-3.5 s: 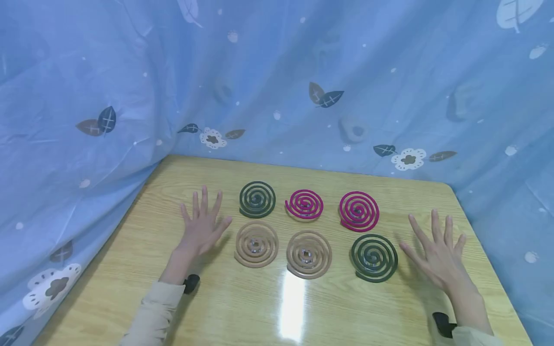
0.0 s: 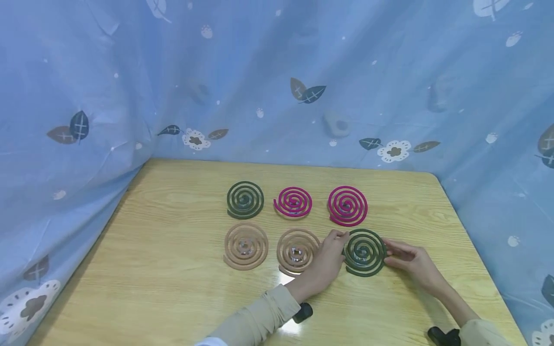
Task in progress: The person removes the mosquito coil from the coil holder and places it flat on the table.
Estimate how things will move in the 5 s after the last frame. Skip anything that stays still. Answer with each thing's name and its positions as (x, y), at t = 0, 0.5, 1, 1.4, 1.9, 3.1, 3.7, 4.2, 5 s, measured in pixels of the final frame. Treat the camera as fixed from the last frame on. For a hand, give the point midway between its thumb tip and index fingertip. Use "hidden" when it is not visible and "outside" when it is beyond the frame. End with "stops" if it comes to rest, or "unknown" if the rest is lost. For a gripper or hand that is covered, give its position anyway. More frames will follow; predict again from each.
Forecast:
dark green mosquito coil: (364, 252) (363, 252) (365, 250) (369, 248) (374, 252) (393, 264) (404, 267) stops
left hand: (349, 245) (347, 245) (350, 245) (353, 245) (359, 250) (378, 261) (389, 263) stops
right hand: (386, 252) (387, 252) (389, 252) (395, 252) (403, 258) (420, 269) (433, 271) (433, 271) (427, 273)

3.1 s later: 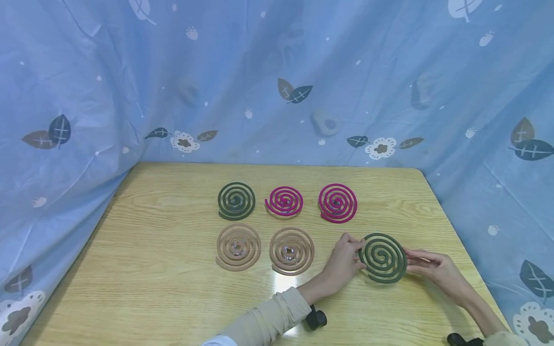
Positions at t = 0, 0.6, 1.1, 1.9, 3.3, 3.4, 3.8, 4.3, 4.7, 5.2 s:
dark green mosquito coil: (383, 258) (394, 260) (396, 260) (393, 260) stops
left hand: (368, 256) (380, 257) (383, 259) (380, 258) (384, 248) (380, 245) (363, 226) (349, 207) (338, 194) (330, 196)
right hand: (409, 261) (421, 262) (421, 263) (415, 265) (413, 256) (409, 254) (392, 236) (377, 214) (369, 201) (362, 198)

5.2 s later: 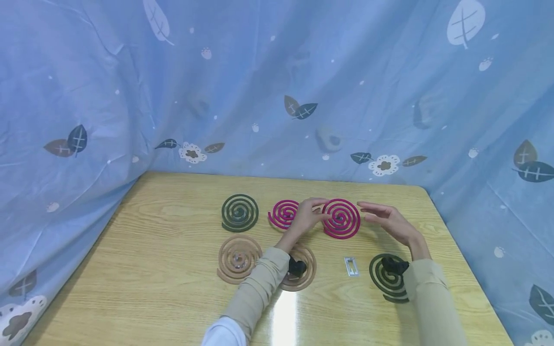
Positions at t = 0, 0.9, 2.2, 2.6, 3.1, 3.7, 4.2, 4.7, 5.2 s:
magenta mosquito coil: (341, 218) (340, 219) (346, 215) (349, 216) (356, 217) (365, 222) (369, 224) (374, 228) (376, 226)
left hand: (333, 209) (328, 217) (334, 215) (338, 215) (345, 217) (351, 220) (355, 222) (360, 226) (362, 225)
right hand: (365, 212) (360, 216) (363, 219) (368, 219) (374, 221) (384, 224) (389, 225) (395, 231) (397, 231)

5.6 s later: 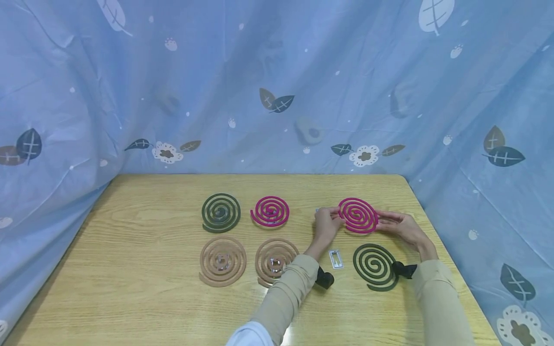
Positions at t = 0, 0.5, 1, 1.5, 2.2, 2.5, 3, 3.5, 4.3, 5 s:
left hand: (346, 215) (346, 218) (344, 218) (345, 218) (343, 219) (349, 218) (358, 224) (338, 248) (265, 261) (262, 265)
right hand: (381, 220) (380, 220) (378, 222) (378, 223) (378, 222) (382, 218) (379, 228) (355, 246) (317, 266) (305, 262)

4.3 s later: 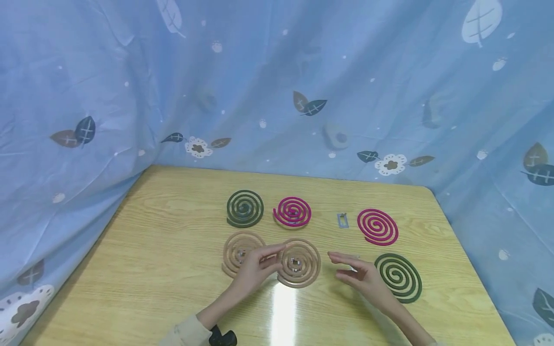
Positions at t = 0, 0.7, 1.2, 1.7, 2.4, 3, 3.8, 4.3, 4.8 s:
tan mosquito coil: (298, 262) (298, 263) (297, 264) (297, 264) (303, 270) (310, 279) (324, 286) (326, 288) (327, 282)
left hand: (286, 259) (282, 262) (279, 263) (281, 261) (286, 270) (294, 278) (308, 283) (311, 285) (311, 280)
right hand: (337, 269) (325, 264) (319, 268) (319, 267) (328, 272) (336, 281) (348, 290) stops

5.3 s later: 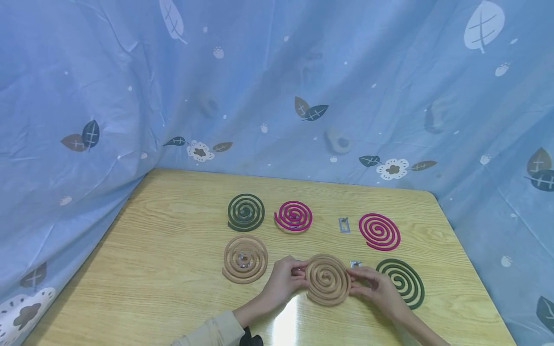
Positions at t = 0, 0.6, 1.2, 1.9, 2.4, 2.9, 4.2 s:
left hand: (312, 276) (314, 278) (314, 284) (313, 285) (313, 283) (313, 271) (290, 213)
right hand: (351, 284) (351, 285) (348, 288) (347, 285) (348, 284) (347, 281) (324, 221)

